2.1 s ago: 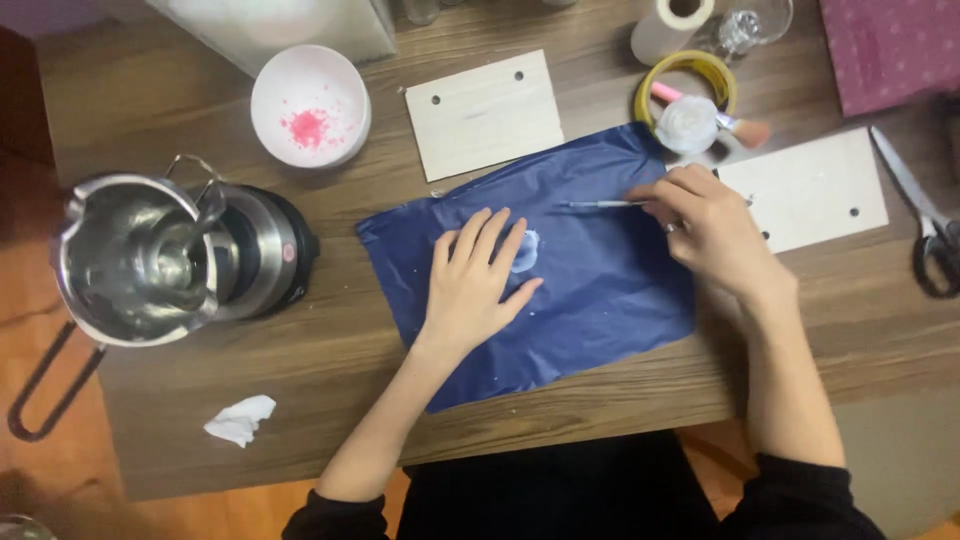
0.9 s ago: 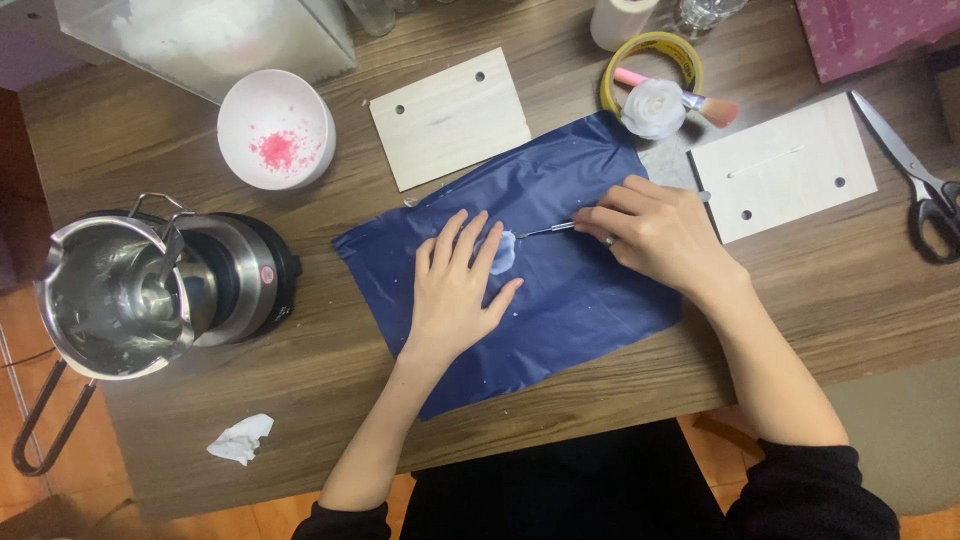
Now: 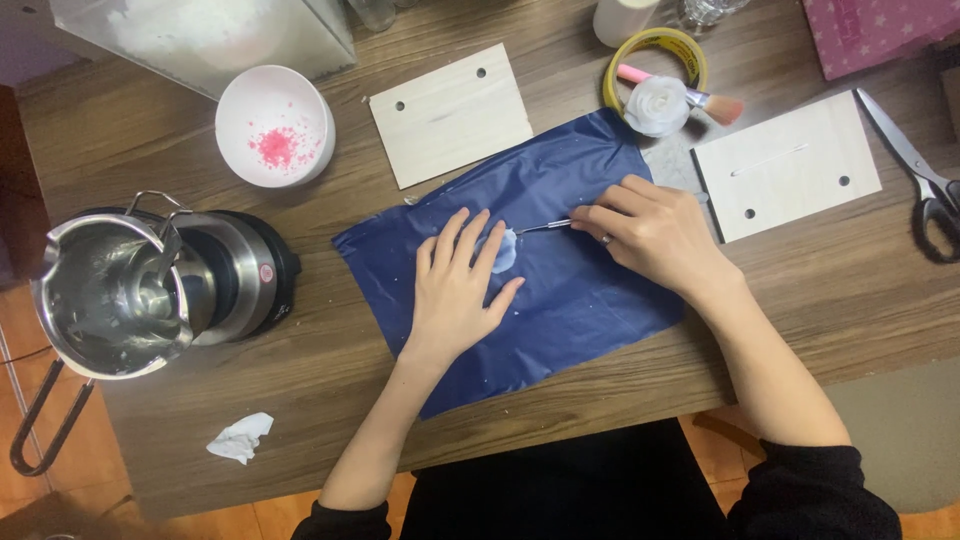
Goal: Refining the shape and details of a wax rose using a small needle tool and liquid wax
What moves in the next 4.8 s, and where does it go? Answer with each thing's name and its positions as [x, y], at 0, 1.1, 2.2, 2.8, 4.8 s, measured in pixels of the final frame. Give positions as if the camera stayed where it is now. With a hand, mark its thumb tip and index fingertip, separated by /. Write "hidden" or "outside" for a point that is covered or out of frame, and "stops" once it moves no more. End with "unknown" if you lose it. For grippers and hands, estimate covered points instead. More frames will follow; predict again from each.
thin metal needle tool: [564, 224] [562, 227] [562, 232] [564, 232] [540, 230]
right hand: [597, 214]/[589, 224] [593, 215]/[592, 228] [575, 225]/[590, 232] [577, 223]/[594, 232] [553, 221]/[557, 221]

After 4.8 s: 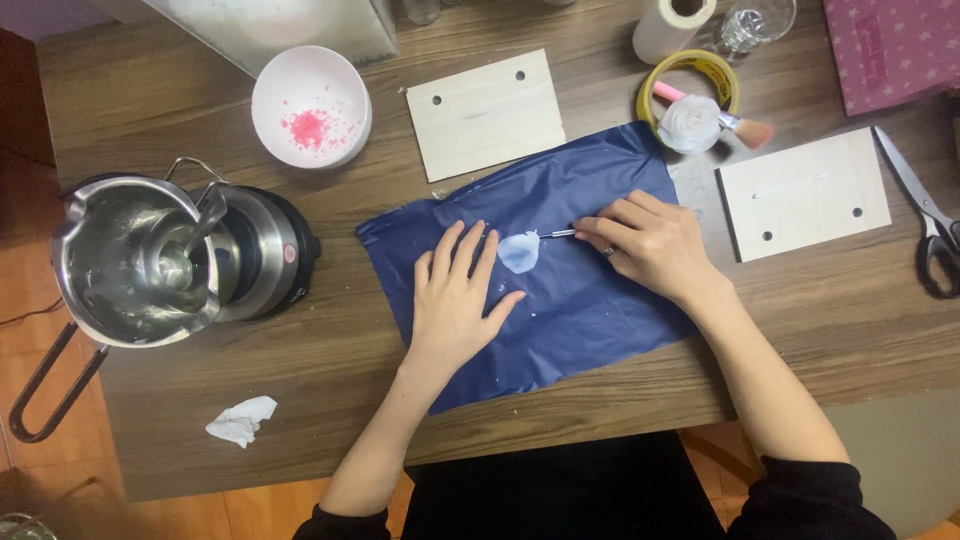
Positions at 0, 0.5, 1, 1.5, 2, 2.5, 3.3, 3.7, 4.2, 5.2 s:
thin metal needle tool: [567, 233] [560, 234] [555, 234] [557, 235] [571, 238] [577, 242] [582, 246] stops
right hand: [581, 226]/[584, 226] [571, 227]/[577, 226] [567, 227]/[573, 228] [567, 228]/[573, 227] [579, 233]/[591, 236] [584, 237]/[591, 237] [588, 243]/[597, 242] [588, 248]/[595, 248] [591, 246]/[598, 246] [592, 251]/[605, 252]

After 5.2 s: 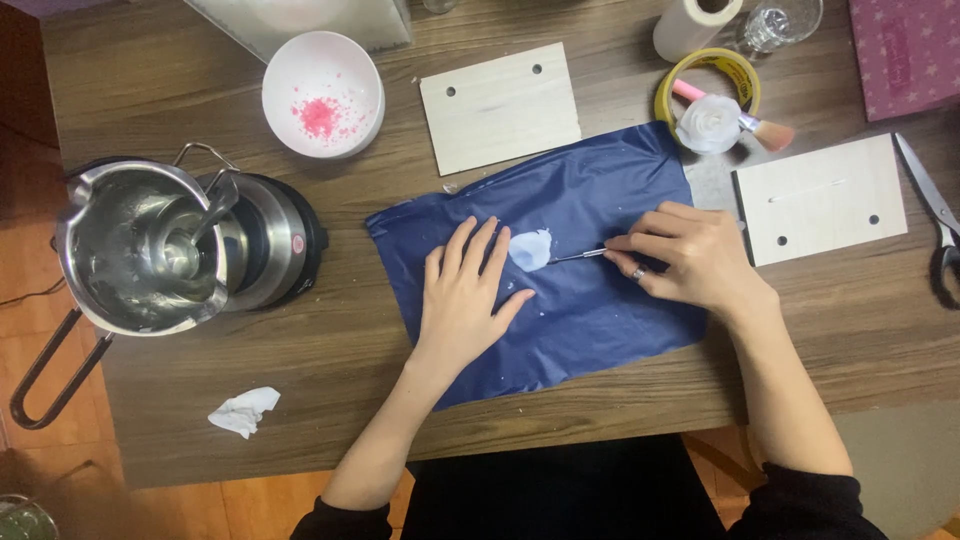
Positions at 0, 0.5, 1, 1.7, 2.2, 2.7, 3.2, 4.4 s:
thin metal needle tool: [597, 252] [594, 255] [592, 255] [580, 258] [575, 259] [571, 259] stops
right hand: [605, 251]/[618, 252] [603, 253]/[613, 254] [601, 253]/[609, 253] [590, 256]/[596, 256] [586, 256]/[592, 255] stops

